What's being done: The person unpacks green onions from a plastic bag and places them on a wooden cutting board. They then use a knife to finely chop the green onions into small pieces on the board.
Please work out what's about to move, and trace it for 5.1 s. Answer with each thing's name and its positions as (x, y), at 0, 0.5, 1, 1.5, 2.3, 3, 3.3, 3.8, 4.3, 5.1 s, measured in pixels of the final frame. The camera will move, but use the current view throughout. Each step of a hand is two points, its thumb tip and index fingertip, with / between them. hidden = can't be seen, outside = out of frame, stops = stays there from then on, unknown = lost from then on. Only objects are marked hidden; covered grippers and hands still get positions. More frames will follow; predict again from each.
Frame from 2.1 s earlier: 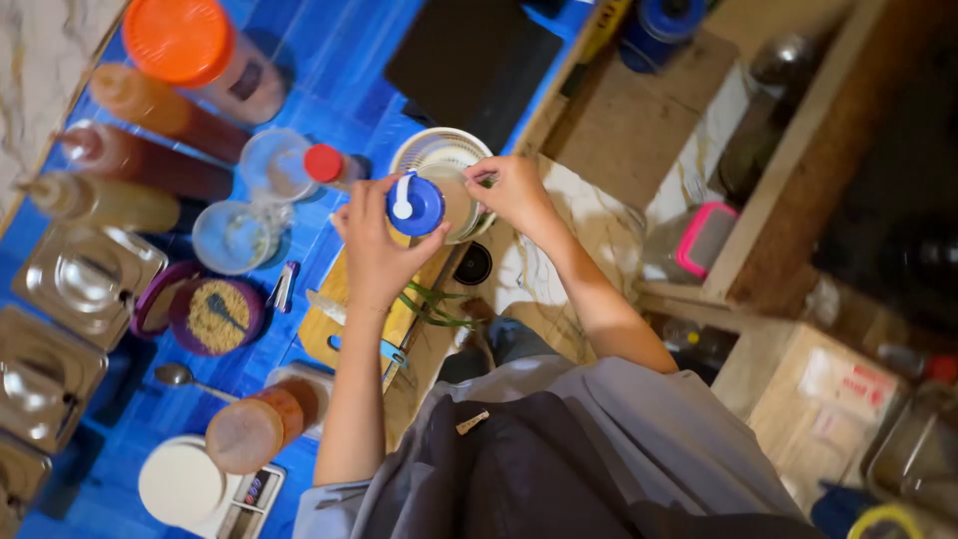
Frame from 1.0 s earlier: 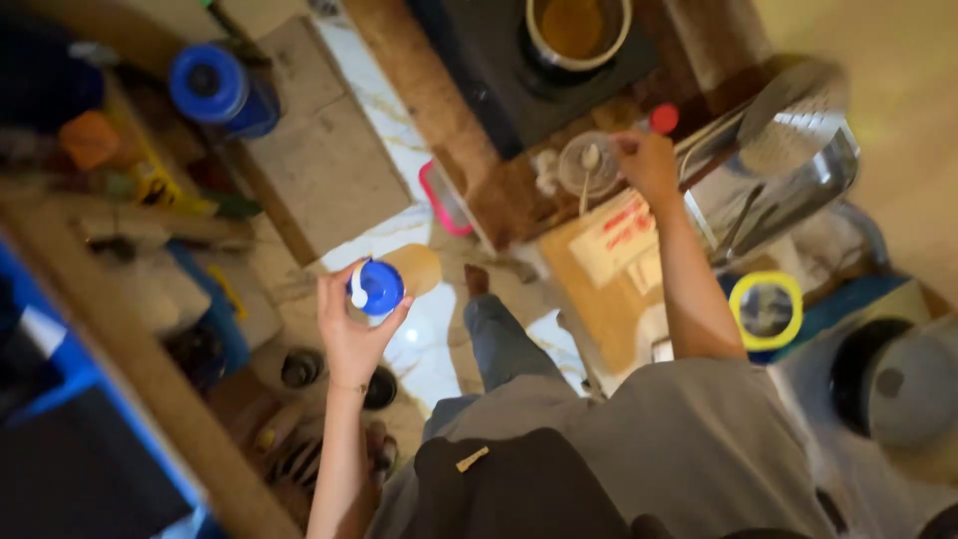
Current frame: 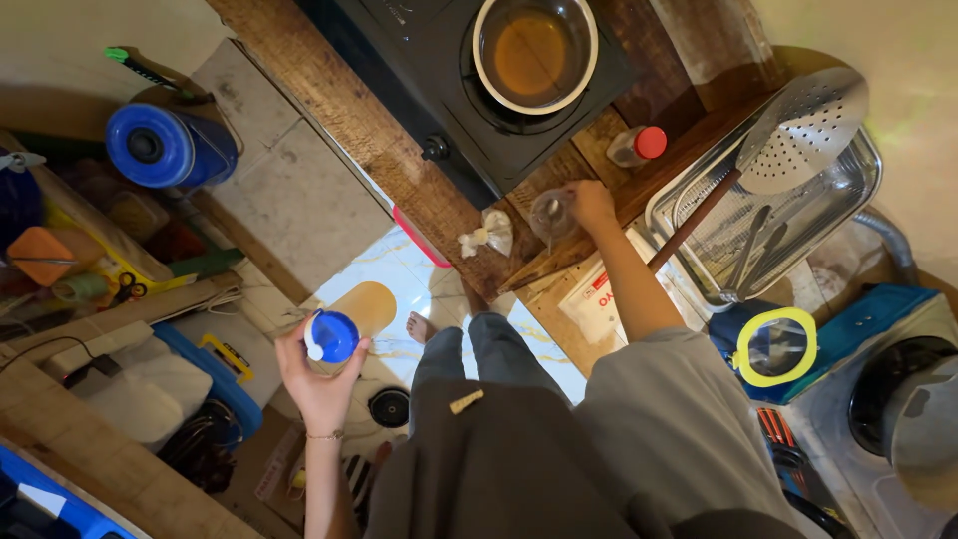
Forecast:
squeeze bottle with blue cap: (346, 325) (506, 288) (621, 221) (621, 245) hidden hidden hidden hidden hidden hidden
small clear cup with spoon: (554, 214) (569, 259) (569, 259) (569, 259) hidden hidden hidden hidden hidden hidden
left hand: (368, 339)/(318, 316) (520, 316)/(488, 258) (527, 280)/(499, 232) (425, 367)/(397, 345) outside outside outside outside outside outside
right hand: (564, 195)/(562, 190) (499, 341)/(490, 252) (619, 237)/(625, 198) (621, 256)/(629, 207) outside outside outside outside outside outside

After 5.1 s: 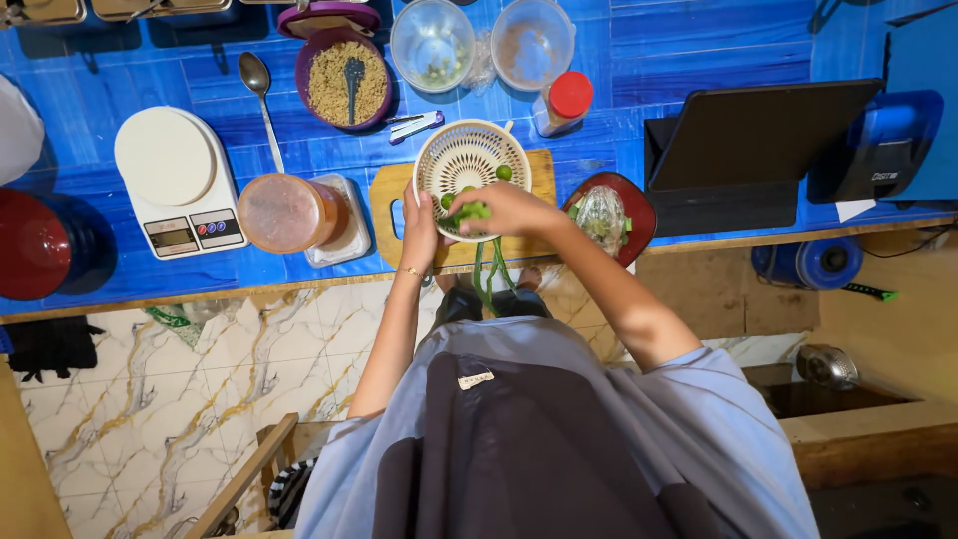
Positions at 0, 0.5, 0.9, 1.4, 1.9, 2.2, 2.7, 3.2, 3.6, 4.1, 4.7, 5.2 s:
white colander with limes: (472, 178) (489, 163) stops
bunch of leafy greens: (464, 214) (616, 172) (675, 210) (622, 207) (597, 190) (603, 199) (604, 195) (616, 181) (611, 194) (577, 160) (568, 174) (595, 195)
small clear plastic bag: (600, 217) (600, 217) (609, 212) (616, 195) (610, 187) (610, 190) (615, 193) (625, 182) (620, 187) (585, 165) (577, 177) (610, 188)
left hand: (423, 192)/(419, 173) (464, 220)/(449, 195) (592, 212)/(576, 208) (589, 196)/(585, 191) (623, 223)/(625, 214) (614, 204)/(612, 191) (569, 183)/(597, 176) (591, 184)/(594, 163) (597, 172)/(611, 146) (547, 138)/(563, 109) (540, 154)/(556, 123) (577, 172)/(596, 150)
right hand: (462, 235)/(450, 217) (609, 170)/(615, 147) (673, 205)/(676, 191) (629, 199)/(639, 189) (610, 212)/(610, 189) (616, 204)/(618, 188) (621, 200)/(623, 177) (630, 187)/(653, 160) (606, 215)/(619, 183) (624, 203)/(627, 200) (578, 229)/(593, 218) (588, 210)/(597, 191)

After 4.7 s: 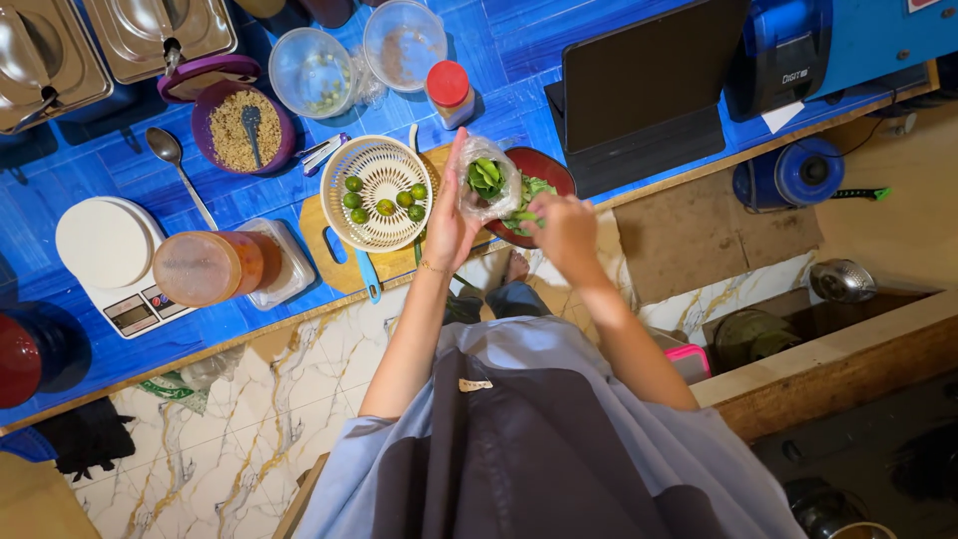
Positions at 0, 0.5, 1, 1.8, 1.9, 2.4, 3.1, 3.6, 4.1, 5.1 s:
bunch of leafy greens: (485, 177) (516, 190) (536, 195) (577, 313) (589, 330) (659, 484) (625, 520) outside hidden hidden
small clear plastic bag: (486, 180) (521, 181) (534, 191) (577, 313) (590, 329) (659, 484) (623, 523) outside outside hidden
left hand: (451, 166)/(461, 131) (491, 173)/(509, 145) (519, 186)/(516, 156) (578, 269)/(579, 277) (594, 292)/(593, 300) (676, 464)/(679, 464) outside (654, 527)/(642, 507) (658, 514)/(645, 497) (602, 382)/(605, 373)
right hand: (523, 222)/(534, 208) (514, 206)/(517, 185) (555, 204)/(569, 198) (586, 347)/(588, 342) (590, 367)/(593, 359) (640, 492)/(674, 513) (618, 530)/(616, 525) outside outside (672, 502)/(684, 493)

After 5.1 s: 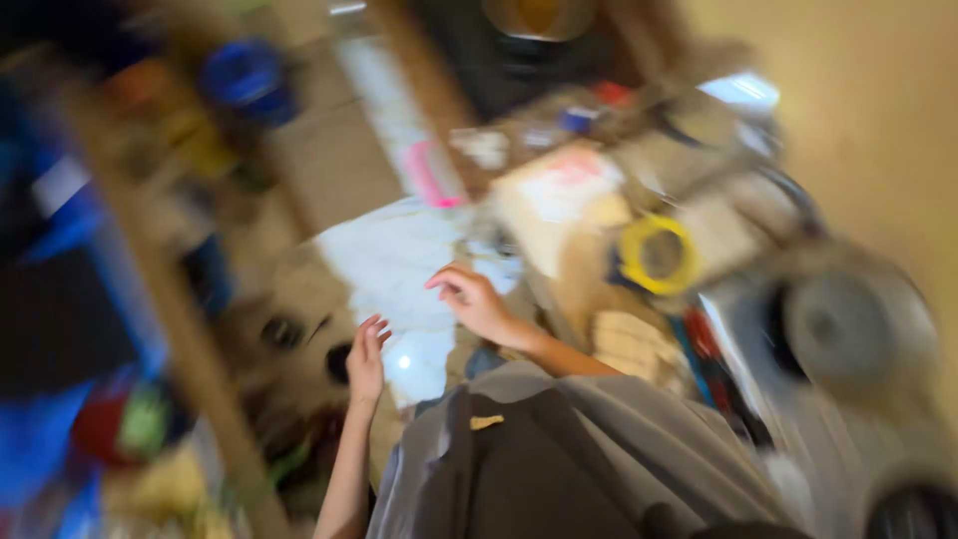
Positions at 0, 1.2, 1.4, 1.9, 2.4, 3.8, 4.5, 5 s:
white colander with limes: hidden (226, 456) (248, 447) (256, 440) (248, 440) outside (37, 302) (40, 303)
red bowl of greens: (120, 424) (120, 424) (120, 424) (204, 329) outside hidden hidden hidden
left hand: (372, 329)/(378, 317) outside (222, 521)/(208, 520) (230, 509)/(216, 510) (222, 507)/(212, 508) outside (67, 461)/(32, 465) (69, 457)/(49, 451)
right hand: (446, 292)/(430, 285) (225, 443)/(213, 431) (231, 414)/(220, 407) (223, 310)/(226, 303) (1, 296)/outside outside outside outside

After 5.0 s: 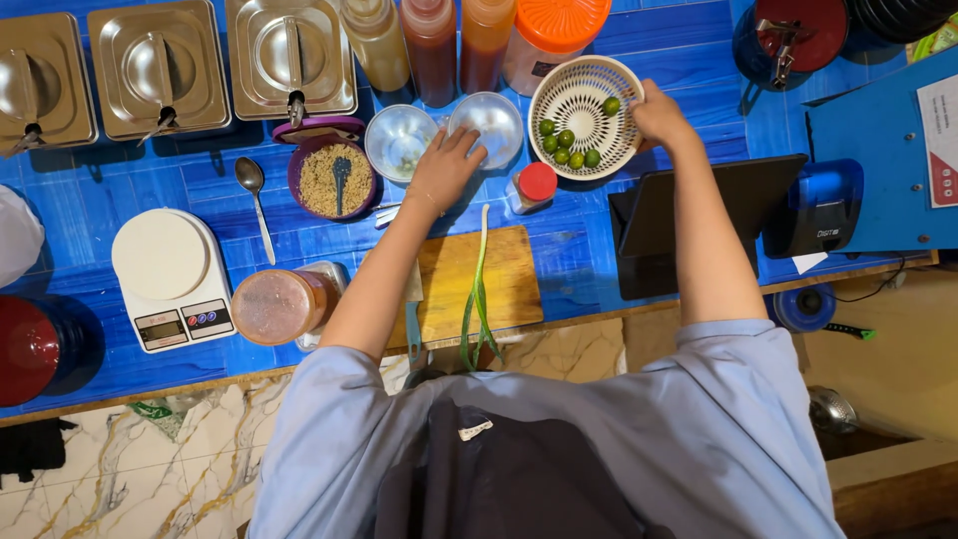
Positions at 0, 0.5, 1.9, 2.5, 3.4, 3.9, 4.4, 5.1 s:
white colander with limes: (588, 117) (581, 126) (605, 137) stops
spice jar with red cap: (531, 187) (532, 195) (652, 409) stops
tall jar of orange sauce: (281, 304) (281, 304) (248, 321) (561, 482) outside outside outside outside
small rectangular plastic container: (325, 290) (325, 290) (314, 330) (326, 307) outside outside outside outside
left hand: (467, 165)/(478, 152) (538, 218)/(526, 169) (296, 342)/(284, 328) (291, 325)/(291, 328) outside outside outside outside
right hand: (632, 102)/(631, 91) (619, 109)/(618, 101) (240, 356)/(217, 274) (525, 500)/(608, 480) outside outside outside outside

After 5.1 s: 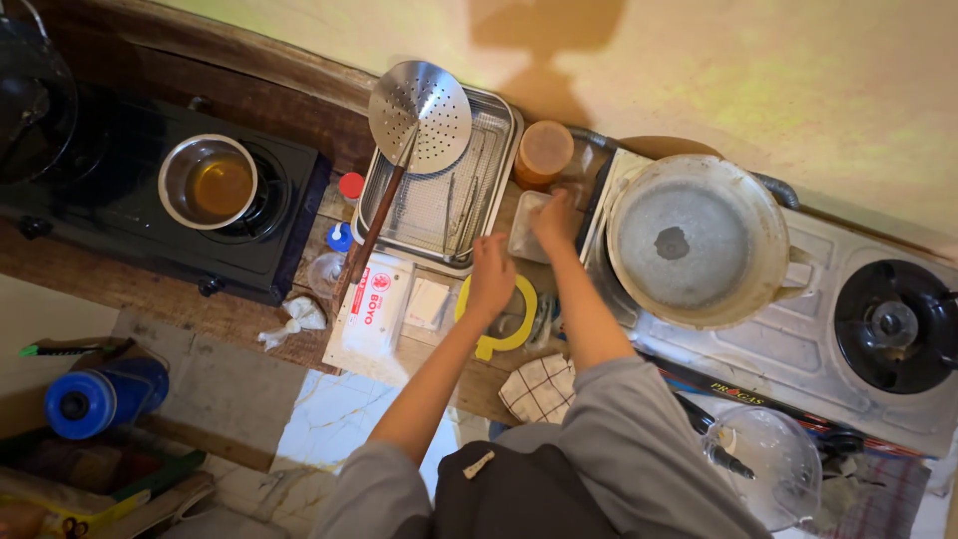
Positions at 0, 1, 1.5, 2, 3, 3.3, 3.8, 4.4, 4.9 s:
small rectangular plastic container: (534, 228) (520, 245) hidden hidden hidden hidden hidden hidden hidden
left hand: (506, 265)/(501, 239) (486, 378)/(465, 358) (475, 500)/(466, 485) outside outside outside outside outside outside
right hand: (536, 206)/(556, 188) (543, 241)/(552, 237) (454, 520)/(396, 497) outside outside outside outside outside outside

